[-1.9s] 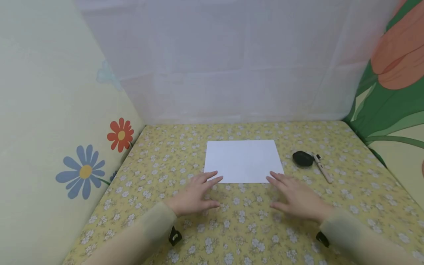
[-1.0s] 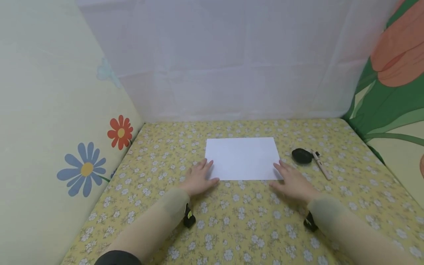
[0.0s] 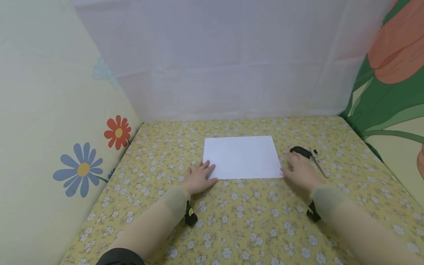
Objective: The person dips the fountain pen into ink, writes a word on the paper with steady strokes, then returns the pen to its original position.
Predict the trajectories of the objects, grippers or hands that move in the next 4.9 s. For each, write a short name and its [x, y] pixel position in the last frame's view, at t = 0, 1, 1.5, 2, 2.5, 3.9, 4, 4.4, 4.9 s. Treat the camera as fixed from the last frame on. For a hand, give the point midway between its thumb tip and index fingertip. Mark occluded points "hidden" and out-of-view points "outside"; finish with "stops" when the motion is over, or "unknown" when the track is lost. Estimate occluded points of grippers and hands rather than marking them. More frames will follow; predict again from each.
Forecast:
right hand: [277, 160] [311, 157] [313, 160] [312, 163] [312, 163] [306, 158] stops

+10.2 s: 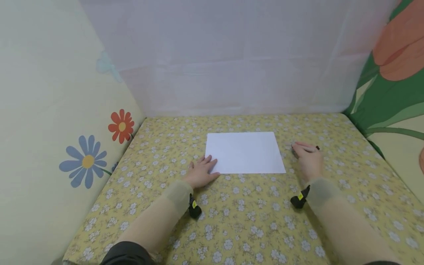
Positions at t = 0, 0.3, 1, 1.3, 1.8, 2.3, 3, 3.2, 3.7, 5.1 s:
beige fountain pen: [303, 149] [285, 145] [262, 143] [259, 144] [251, 144] [244, 145] stops
right hand: [287, 144] [275, 142] [251, 141] [247, 142] [239, 143] [231, 144] stops

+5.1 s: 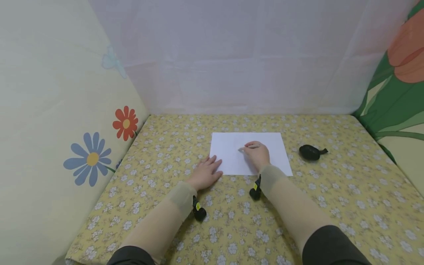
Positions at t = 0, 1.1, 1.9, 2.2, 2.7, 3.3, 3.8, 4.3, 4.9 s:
beige fountain pen: [250, 148] [258, 148] [263, 148] [263, 147] [254, 146] [253, 144] [252, 144] [253, 146] [253, 149]
right hand: [236, 148] [244, 148] [249, 148] [249, 146] [240, 146] [239, 144] [239, 144] [239, 146] [239, 150]

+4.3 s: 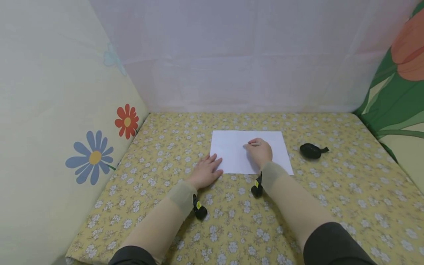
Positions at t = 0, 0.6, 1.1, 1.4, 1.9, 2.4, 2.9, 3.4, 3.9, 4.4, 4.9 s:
beige fountain pen: [253, 144] [253, 147] [252, 150] [252, 152] [251, 154] [261, 145] [256, 148] [255, 149] [259, 150] [262, 152] [263, 153]
right hand: [239, 145] [239, 148] [238, 152] [239, 153] [238, 156] [246, 145] [242, 148] [241, 149] [245, 152] [248, 154] [249, 155]

